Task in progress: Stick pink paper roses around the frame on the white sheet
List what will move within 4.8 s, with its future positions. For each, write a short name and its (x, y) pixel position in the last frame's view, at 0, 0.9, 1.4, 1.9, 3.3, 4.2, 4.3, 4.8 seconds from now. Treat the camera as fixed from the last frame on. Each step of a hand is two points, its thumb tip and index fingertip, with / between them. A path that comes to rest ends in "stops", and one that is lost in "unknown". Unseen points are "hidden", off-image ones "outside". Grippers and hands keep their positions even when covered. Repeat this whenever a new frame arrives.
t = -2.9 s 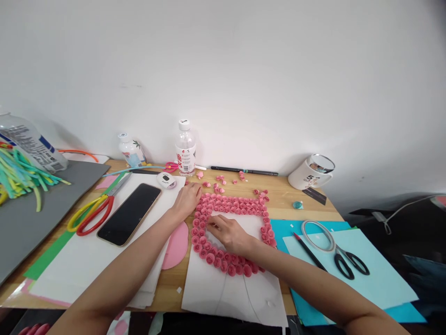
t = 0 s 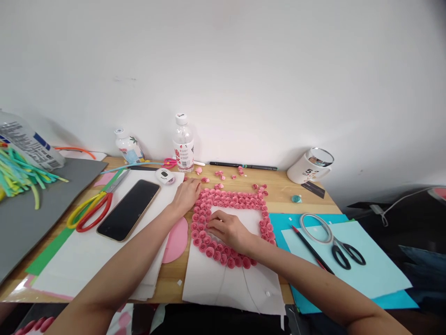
roll of white double-sided tape: (316, 228) (316, 228) (316, 228) (316, 228) (316, 228) (270, 204) (264, 208) (279, 206)
left hand: (199, 185)/(200, 189) (199, 185)/(200, 189) (198, 184)/(201, 187) (198, 184)/(200, 187) (195, 182)/(200, 179) (256, 210)/(257, 195) (259, 216)/(259, 197) (263, 213)/(264, 208)

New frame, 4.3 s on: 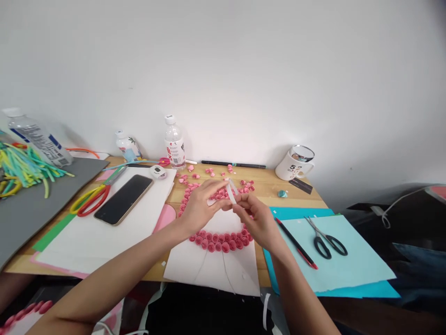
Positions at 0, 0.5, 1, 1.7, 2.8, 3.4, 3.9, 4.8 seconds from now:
roll of white double-sided tape: (232, 192) (239, 186) (249, 181) (268, 193) (304, 197) (298, 207) (294, 213) (294, 213)
long white tape strip: hidden hidden (224, 173) (228, 191) (234, 197) (209, 187) (229, 186) (228, 194)
left hand: (229, 200)/(230, 184) (228, 195)/(229, 190) (199, 160)/(197, 161) (203, 185)/(199, 182) (220, 195)/(216, 196) (199, 185)/(196, 184) (217, 184)/(213, 182) (209, 191)/(206, 190)
right hand: (234, 205)/(234, 206) (233, 204)/(234, 203) (259, 192)/(252, 192) (266, 201)/(265, 206) (296, 203)/(294, 215) unknown

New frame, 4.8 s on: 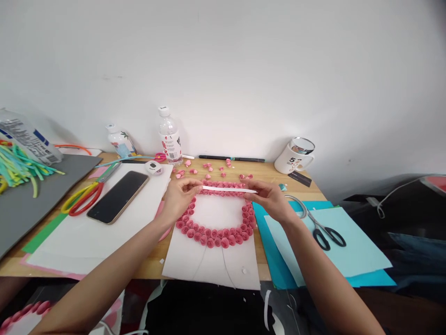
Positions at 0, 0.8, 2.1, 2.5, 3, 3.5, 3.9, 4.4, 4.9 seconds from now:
long white tape strip: (226, 189) (224, 196) stops
left hand: (206, 187)/(203, 186) (200, 196)/(202, 204) (203, 197)/(201, 203) (202, 197)/(199, 202) (201, 197)/(199, 203) (200, 196)/(200, 202) stops
right hand: (246, 195)/(241, 184) (245, 197)/(243, 203) (249, 204)/(243, 209) (247, 204)/(241, 209) stops

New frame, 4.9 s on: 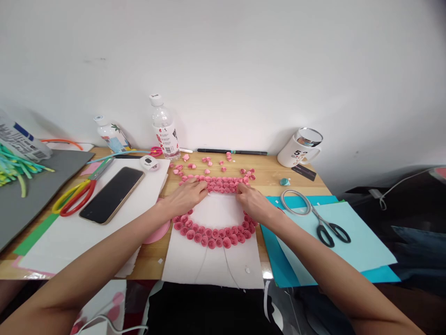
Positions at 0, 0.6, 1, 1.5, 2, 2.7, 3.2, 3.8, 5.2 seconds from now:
roll of white double-sided tape: (296, 202) (296, 202) (296, 202) (296, 202) (296, 202) (294, 201) (282, 188) (226, 193) (321, 182)
left hand: (196, 192)/(200, 196) (200, 195)/(198, 199) (202, 200)/(193, 200) (188, 190)/(189, 197) (190, 191)/(191, 200) (183, 193)/(188, 201) (196, 189)/(205, 183) (223, 205)/(221, 195) (185, 183)/(180, 189)
right hand: (246, 200)/(242, 205) (242, 198)/(241, 204) (245, 199)/(244, 204) (250, 193)/(242, 197) (261, 194)/(249, 196) (292, 211)/(288, 209) (284, 200)/(283, 192) (224, 214)/(220, 206) (320, 194)/(314, 196)

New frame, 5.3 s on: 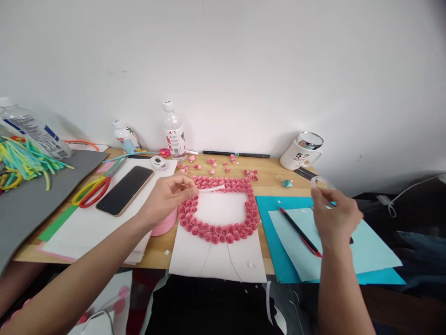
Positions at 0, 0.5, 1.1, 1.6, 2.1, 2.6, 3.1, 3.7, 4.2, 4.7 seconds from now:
roll of white double-sided tape: (321, 187) (310, 208) stops
short white tape strip: (211, 189) (216, 208) (208, 215) (208, 216) (207, 217) (207, 218) (206, 220) stops
left hand: (199, 190)/(192, 192) (212, 203)/(203, 211) (202, 208)/(198, 212) (199, 201)/(200, 204) (201, 213)/(202, 210) (203, 212)/(200, 221) (198, 214)/(196, 226) (199, 210)/(202, 219) (197, 213)/(194, 221) (191, 214)/(190, 219)
right hand: (314, 193)/(313, 195) (233, 217)/(228, 213) (219, 217)/(217, 225) (223, 216)/(220, 224) (220, 212)/(215, 214) (218, 218)/(214, 223) (220, 223)/(217, 233) (217, 216)/(210, 222) (217, 219)/(213, 228) (219, 221)/(220, 232)

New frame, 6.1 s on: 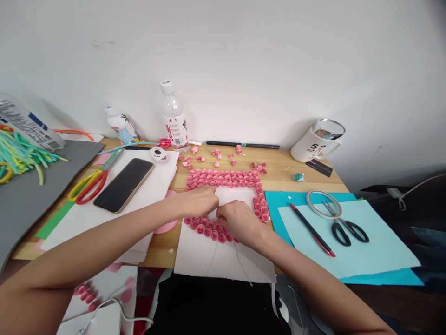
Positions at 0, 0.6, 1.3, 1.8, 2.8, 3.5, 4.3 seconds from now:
roll of white double-sided tape: (323, 204) (323, 204) (323, 204) (323, 204) (322, 201) (251, 189) (254, 186)
left hand: (200, 210)/(200, 211) (205, 213)/(202, 217) (210, 215)/(208, 218) (211, 215)/(205, 217) (212, 207)/(208, 209) (248, 203)/(247, 178) (245, 196)/(234, 194)
right hand: (229, 219)/(227, 228) (230, 219)/(224, 224) (226, 216)/(223, 210) unknown

